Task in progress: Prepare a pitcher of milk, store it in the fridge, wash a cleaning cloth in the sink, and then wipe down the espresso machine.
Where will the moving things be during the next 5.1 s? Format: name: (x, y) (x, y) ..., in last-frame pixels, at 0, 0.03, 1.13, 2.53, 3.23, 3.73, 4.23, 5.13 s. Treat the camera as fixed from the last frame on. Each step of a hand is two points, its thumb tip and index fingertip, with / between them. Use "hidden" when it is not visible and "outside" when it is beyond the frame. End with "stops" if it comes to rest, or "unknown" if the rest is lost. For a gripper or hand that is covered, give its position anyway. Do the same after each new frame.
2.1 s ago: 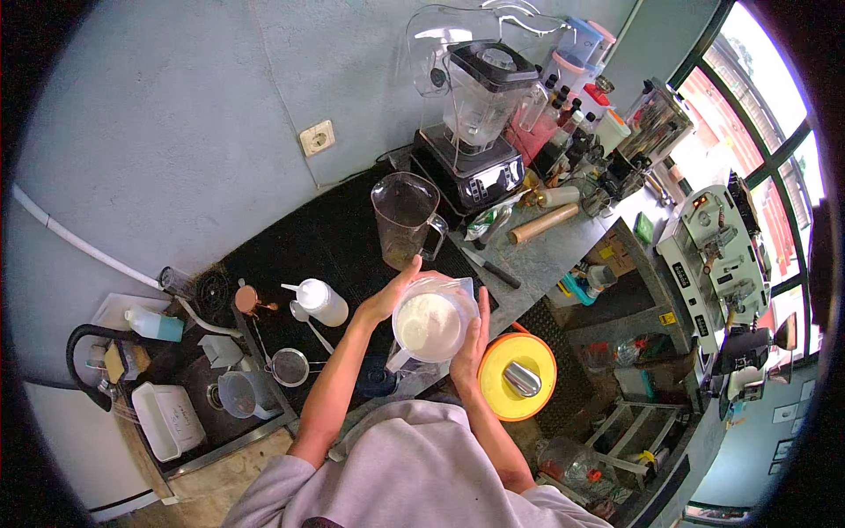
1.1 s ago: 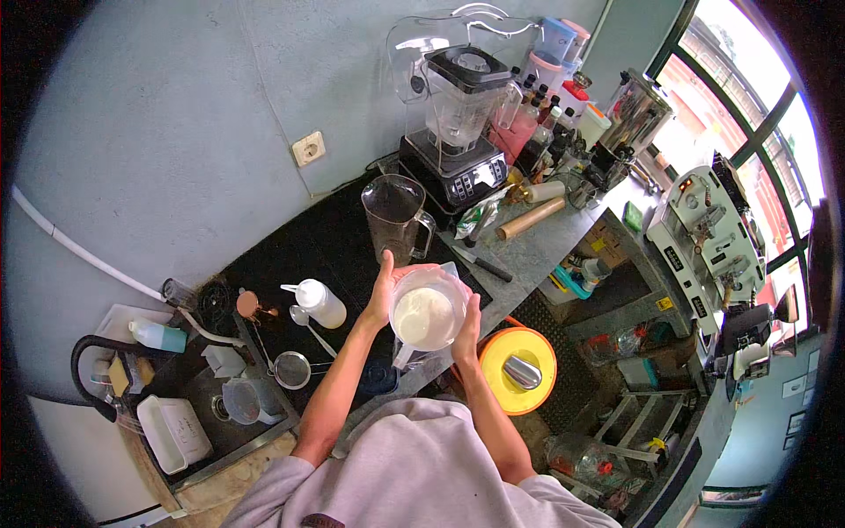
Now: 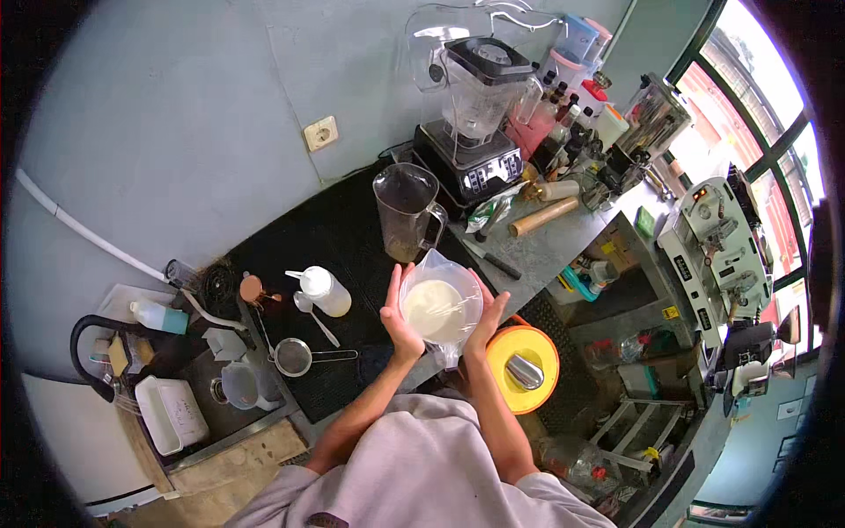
black-handled knife: (491, 259) (491, 259) (491, 259) (491, 259) (491, 259) (493, 261) (495, 264) (500, 393)
left hand: (379, 312)/(400, 267) (379, 313)/(402, 268) (408, 326)/(401, 285) (430, 360)/(432, 361) (436, 364)/(438, 363) (445, 371)/(449, 372) (451, 373)/(455, 371) (438, 368)/(432, 366)
right hand: (510, 294)/(473, 272) (508, 294)/(472, 274) (485, 321)/(474, 292) (466, 356)/(456, 352) (505, 292)/(516, 267) (502, 290)/(509, 272) (503, 277)/(507, 263) (518, 406)/(524, 385)

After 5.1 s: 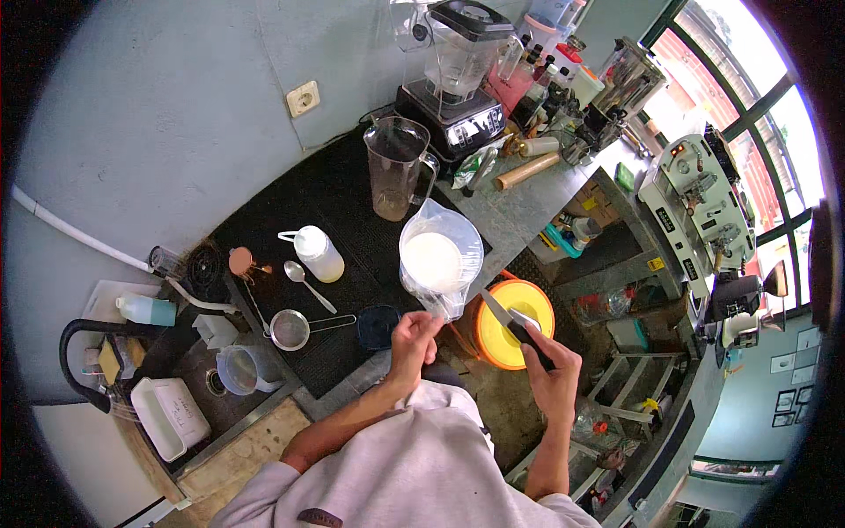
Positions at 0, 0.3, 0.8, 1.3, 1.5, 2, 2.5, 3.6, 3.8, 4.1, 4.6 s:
black-handled knife: (515, 329) (495, 327) (486, 322) (479, 316) (477, 312) (471, 317) (466, 323) (469, 332) (463, 328) (457, 324) (451, 315)
left hand: (441, 320)/(433, 321) (458, 315)/(448, 328) (461, 314)/(463, 324) (462, 317)/(462, 327) (461, 317)/(460, 329) (460, 321)/(459, 334) (442, 319)/(440, 326) (443, 295)/(444, 300) stops
right hand: (528, 348)/(532, 326) (514, 341)/(513, 321) (512, 331)/(511, 312) (508, 325)/(504, 306) (498, 317)/(496, 302) (486, 325)/(489, 318) (484, 343)/(487, 331) (493, 348)/(499, 331) (489, 342)/(493, 325) (484, 337)/(488, 321) (478, 324)/(479, 315)

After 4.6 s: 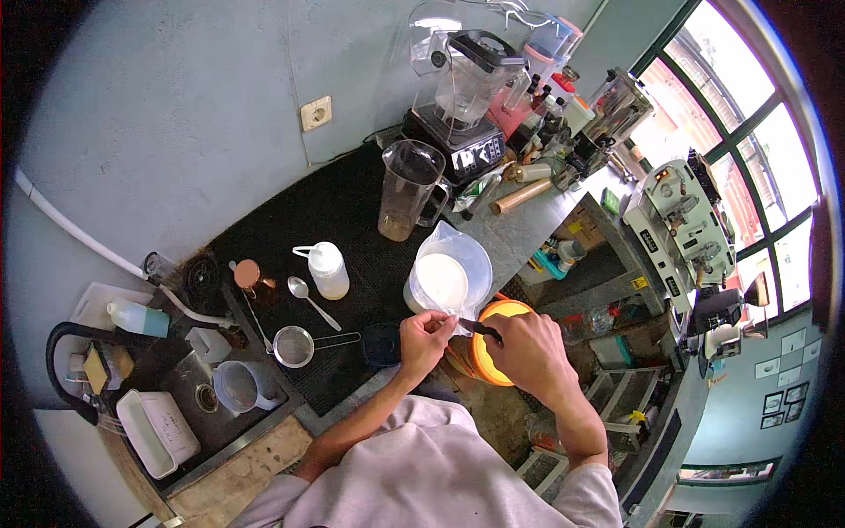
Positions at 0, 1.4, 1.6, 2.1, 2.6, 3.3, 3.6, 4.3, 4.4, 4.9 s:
black-handled knife: (481, 329) (498, 387) (524, 361) (520, 288) (484, 268) (490, 241) stops
left hand: (454, 316)/(452, 324) (449, 326)/(446, 328) (450, 324)/(449, 320) (449, 334)/(465, 316) (444, 340)/(452, 325) (463, 341)/(453, 336) (462, 342)/(452, 334) (459, 340)/(452, 330) stops
right hand: (495, 339)/(495, 330) (508, 398)/(504, 382) (535, 372)/(535, 362) (530, 298)/(530, 293) (486, 278)/(493, 280) (499, 255)/(505, 254) (483, 323)/(476, 323) (471, 332)/(464, 330) stops

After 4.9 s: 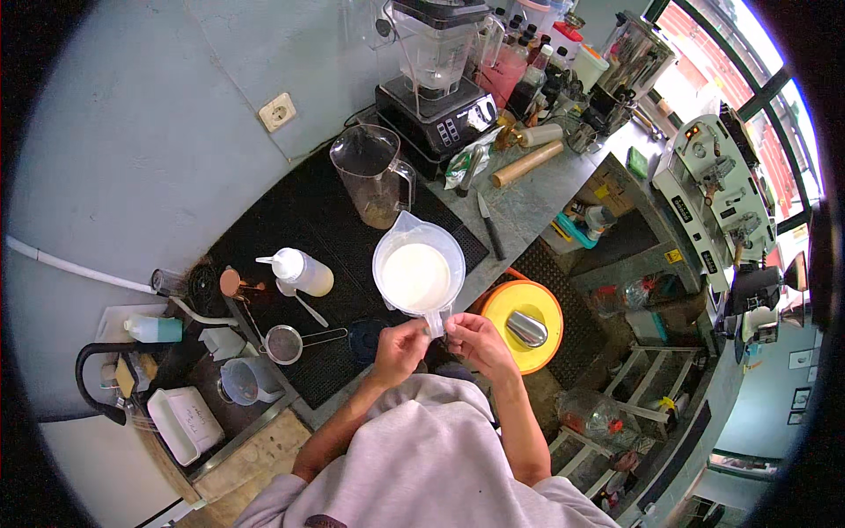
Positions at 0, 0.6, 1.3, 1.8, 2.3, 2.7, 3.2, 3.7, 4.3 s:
left hand: (433, 338)/(436, 333) (430, 324)/(430, 320) (431, 326)/(431, 326) (431, 324)/(433, 324) (430, 328)/(425, 330) (427, 325)/(418, 325) (419, 317)/(413, 321) (378, 315)/(372, 296) (367, 298)/(373, 251)
right hand: (452, 324)/(448, 325) (447, 319)/(439, 321) (441, 319)/(431, 320) (442, 317)/(433, 322) (449, 323)/(438, 323) (437, 336)/(440, 329) (437, 335)/(436, 326) (440, 337)/(430, 324) (449, 336)/(435, 327)

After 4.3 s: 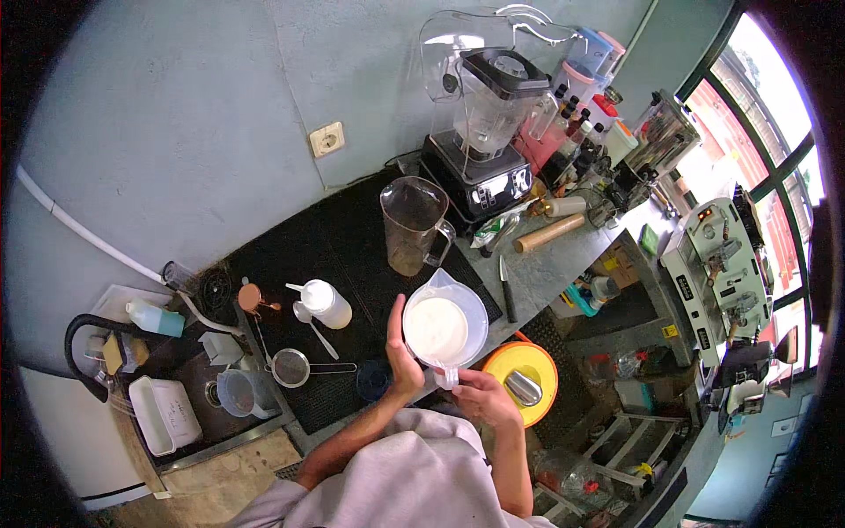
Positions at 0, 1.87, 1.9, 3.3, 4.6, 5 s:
left hand: (392, 343)/(401, 299) (405, 280)/(428, 283) (400, 280)/(427, 278) (379, 335)/(410, 299) (440, 367)/(431, 304) (441, 372)/(426, 368)
right hand: (459, 388)/(446, 378) (471, 286)/(455, 275) (474, 283)/(458, 268) (502, 308)/(473, 304) (472, 366)/(473, 315) (476, 366)/(483, 376)

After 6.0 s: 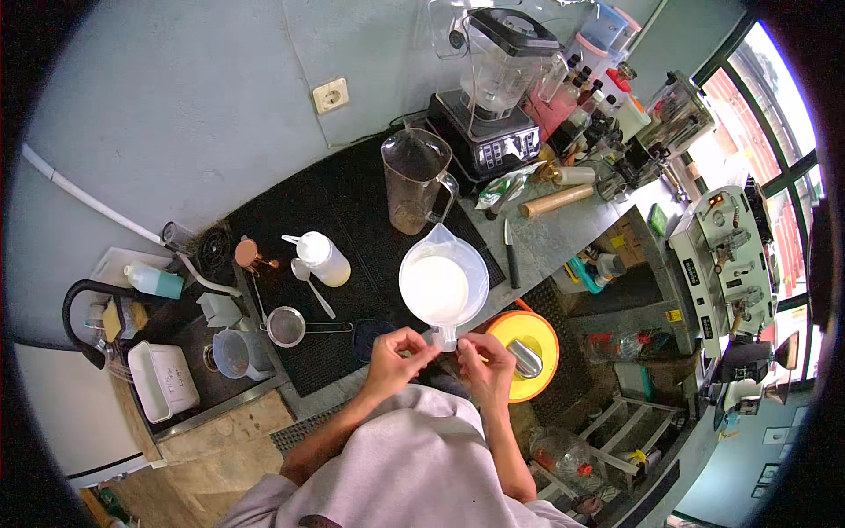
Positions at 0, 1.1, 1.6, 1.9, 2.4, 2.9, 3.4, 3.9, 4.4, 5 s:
left hand: (439, 349)/(430, 355) (447, 346)/(444, 348) (449, 347)/(441, 348) (448, 348)/(445, 349) (452, 346)/(450, 343) (451, 344)/(449, 342) (444, 343)/(443, 325) (441, 344)/(441, 334) stops
right hand: (463, 343)/(463, 342) (460, 345)/(461, 348) (458, 347)/(464, 347) (462, 349)/(467, 346) (449, 355)/(461, 348) (454, 353)/(461, 350) (471, 340)/(476, 338) (466, 337)/(470, 333) (457, 335)/(457, 334) (455, 333)/(449, 338)

